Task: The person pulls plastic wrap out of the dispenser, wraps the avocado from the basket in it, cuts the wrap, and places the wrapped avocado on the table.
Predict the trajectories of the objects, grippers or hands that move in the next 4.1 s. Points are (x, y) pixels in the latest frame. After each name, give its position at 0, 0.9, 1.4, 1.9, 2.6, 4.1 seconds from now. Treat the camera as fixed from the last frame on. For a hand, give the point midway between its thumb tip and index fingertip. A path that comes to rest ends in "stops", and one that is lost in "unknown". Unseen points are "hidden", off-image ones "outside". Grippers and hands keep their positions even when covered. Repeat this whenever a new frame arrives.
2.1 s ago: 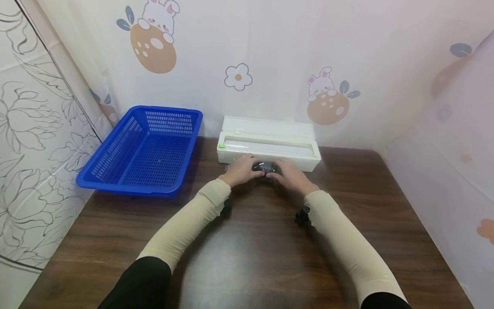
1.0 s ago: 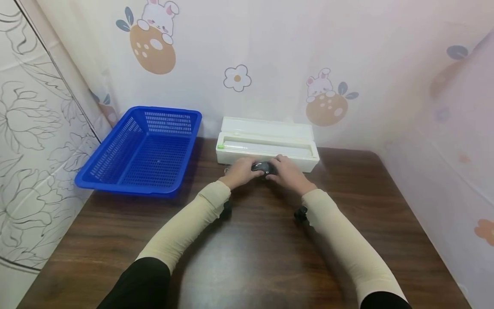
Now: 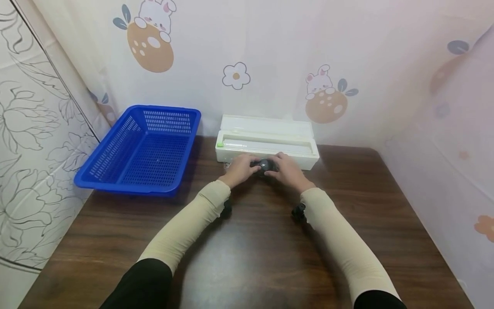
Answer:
clear plastic wrap sheet: (263, 166) (263, 166) (263, 167) (259, 169) (256, 169) (245, 170)
right hand: (273, 166) (274, 165) (275, 165) (275, 166) (274, 166) (271, 153)

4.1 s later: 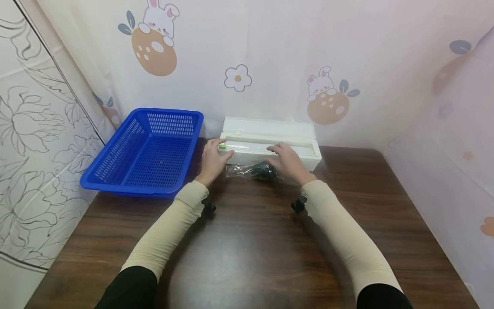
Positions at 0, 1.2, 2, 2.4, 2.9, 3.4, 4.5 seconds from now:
right hand: (273, 154) (259, 152) (256, 152) (255, 154) (255, 152) (241, 147) (230, 146)

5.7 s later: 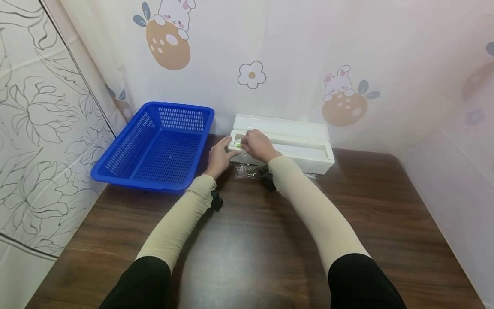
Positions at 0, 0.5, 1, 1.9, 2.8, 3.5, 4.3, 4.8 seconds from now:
small green slide cutter: (242, 145) (250, 146) (253, 146) (255, 146) (282, 150) (307, 153) (325, 156) (328, 157)
right hand: (248, 146) (258, 147) (256, 146) (260, 146) (289, 150) (314, 154) (333, 157) (338, 157)

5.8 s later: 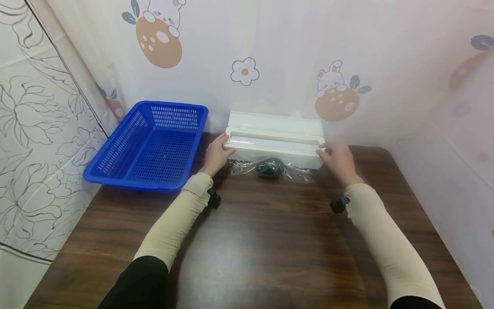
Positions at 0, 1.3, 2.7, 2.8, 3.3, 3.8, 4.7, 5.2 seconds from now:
clear plastic wrap sheet: (269, 169) (259, 167) (257, 166) (257, 166) (266, 166) stops
left hand: (239, 141) (240, 142) (239, 140) (240, 138) (269, 157) (275, 163) (274, 160) (274, 159)
right hand: (328, 149) (281, 166) stops

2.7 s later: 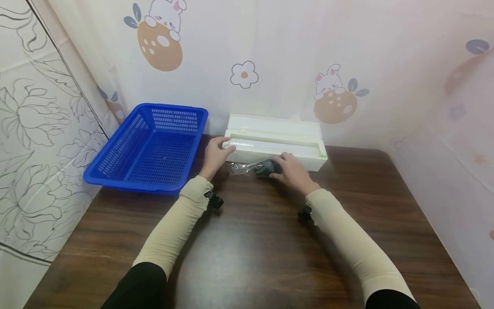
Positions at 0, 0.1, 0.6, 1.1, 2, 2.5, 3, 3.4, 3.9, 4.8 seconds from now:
clear plastic wrap sheet: (256, 168) (256, 168) (265, 168) (269, 166) stops
left hand: (239, 142) (239, 140) (268, 159) (275, 165) (273, 162) (273, 161) (273, 164) stops

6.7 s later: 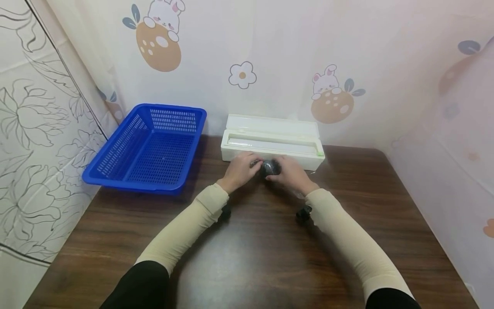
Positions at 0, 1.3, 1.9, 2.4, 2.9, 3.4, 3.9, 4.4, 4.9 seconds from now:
dark green avocado: (269, 168) (268, 154) (265, 158) (263, 160) (265, 167) (265, 171) (266, 169) (267, 164) (268, 163)
clear plastic wrap sheet: (269, 169) (272, 166) (268, 170) (266, 173) (264, 179) (264, 182) (265, 180) (266, 177) (267, 176)
right hand: (275, 169) (278, 156) (277, 159) (277, 161) (285, 158) (278, 165) (275, 164) (277, 160) (280, 159)

